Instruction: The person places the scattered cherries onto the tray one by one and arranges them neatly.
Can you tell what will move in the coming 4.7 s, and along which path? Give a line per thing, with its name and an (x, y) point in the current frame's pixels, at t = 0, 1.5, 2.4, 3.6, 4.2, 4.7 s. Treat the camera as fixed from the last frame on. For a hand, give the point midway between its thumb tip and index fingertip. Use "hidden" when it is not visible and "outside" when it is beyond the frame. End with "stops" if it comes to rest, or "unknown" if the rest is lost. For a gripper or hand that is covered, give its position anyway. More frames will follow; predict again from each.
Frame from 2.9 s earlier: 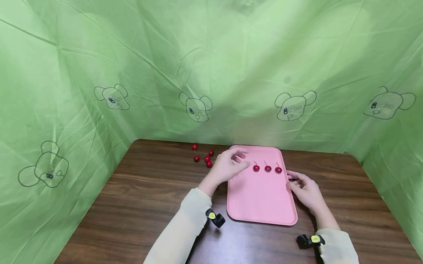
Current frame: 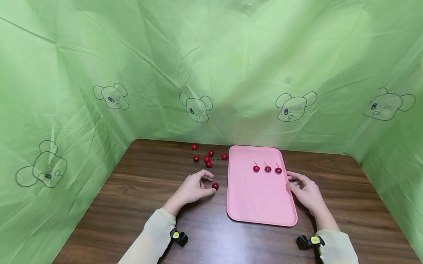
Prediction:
dark red cherry: (215, 186) (215, 187) (215, 186) (213, 180) (212, 177) (216, 169)
left hand: (213, 185) (214, 189) (214, 189) (213, 182) (213, 180) (217, 171)

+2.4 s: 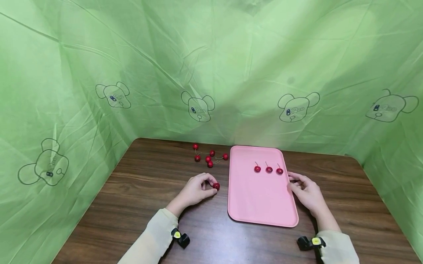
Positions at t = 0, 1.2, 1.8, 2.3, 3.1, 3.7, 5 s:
dark red cherry: (216, 186) (214, 180) (214, 177) (218, 169) (233, 160) (241, 164) (245, 167)
left hand: (215, 189) (214, 182) (214, 179) (218, 171) (234, 160) (241, 166) (245, 170)

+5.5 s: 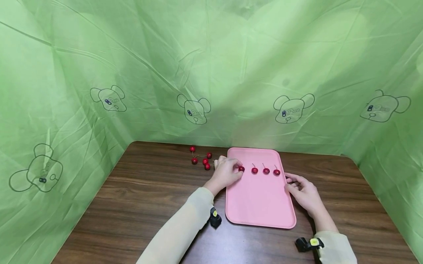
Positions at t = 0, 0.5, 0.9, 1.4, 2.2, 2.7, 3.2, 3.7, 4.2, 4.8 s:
left hand: (242, 170) (241, 170) (236, 163) (218, 156) (202, 158) (202, 161) (204, 165) (205, 166) (208, 168) (209, 169)

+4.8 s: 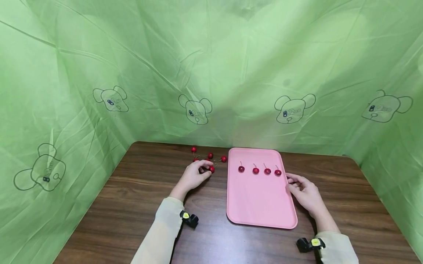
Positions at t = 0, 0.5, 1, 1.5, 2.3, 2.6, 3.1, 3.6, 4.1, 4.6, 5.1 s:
red cherry: (211, 169) (212, 169) (213, 171) (214, 171) (212, 168) (214, 168) (223, 167) (245, 170) (262, 173) (273, 180) (278, 184)
left hand: (210, 169) (211, 171) (212, 173) (213, 174) (212, 171) (213, 170) (223, 169) (245, 171) (262, 176) (274, 183) (279, 187)

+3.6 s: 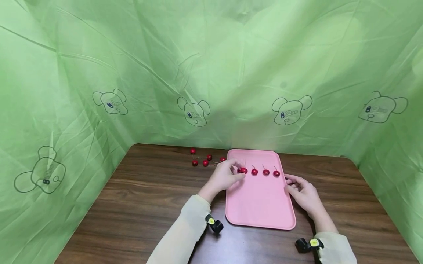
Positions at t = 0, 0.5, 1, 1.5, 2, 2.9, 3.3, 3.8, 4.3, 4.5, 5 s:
red cherry: (244, 171) (260, 174) (272, 181) (277, 185) (279, 187) stops
left hand: (244, 173) (261, 177) (273, 184) (277, 187) (279, 189) (280, 191) (280, 189) (280, 187) (261, 178) (243, 168) (205, 154)

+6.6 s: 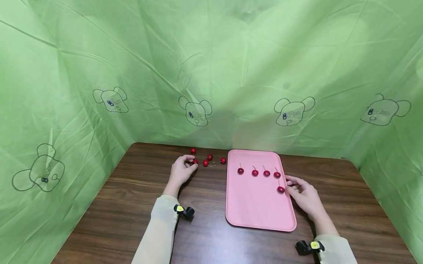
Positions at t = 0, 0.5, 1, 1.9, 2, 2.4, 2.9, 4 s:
red cherry: (195, 161) (194, 162) (196, 162) (195, 162) (195, 161) (194, 159) (195, 156) (224, 161)
left hand: (194, 162) (194, 163) (195, 164) (195, 163) (195, 163) (194, 160) (195, 157) (223, 164)

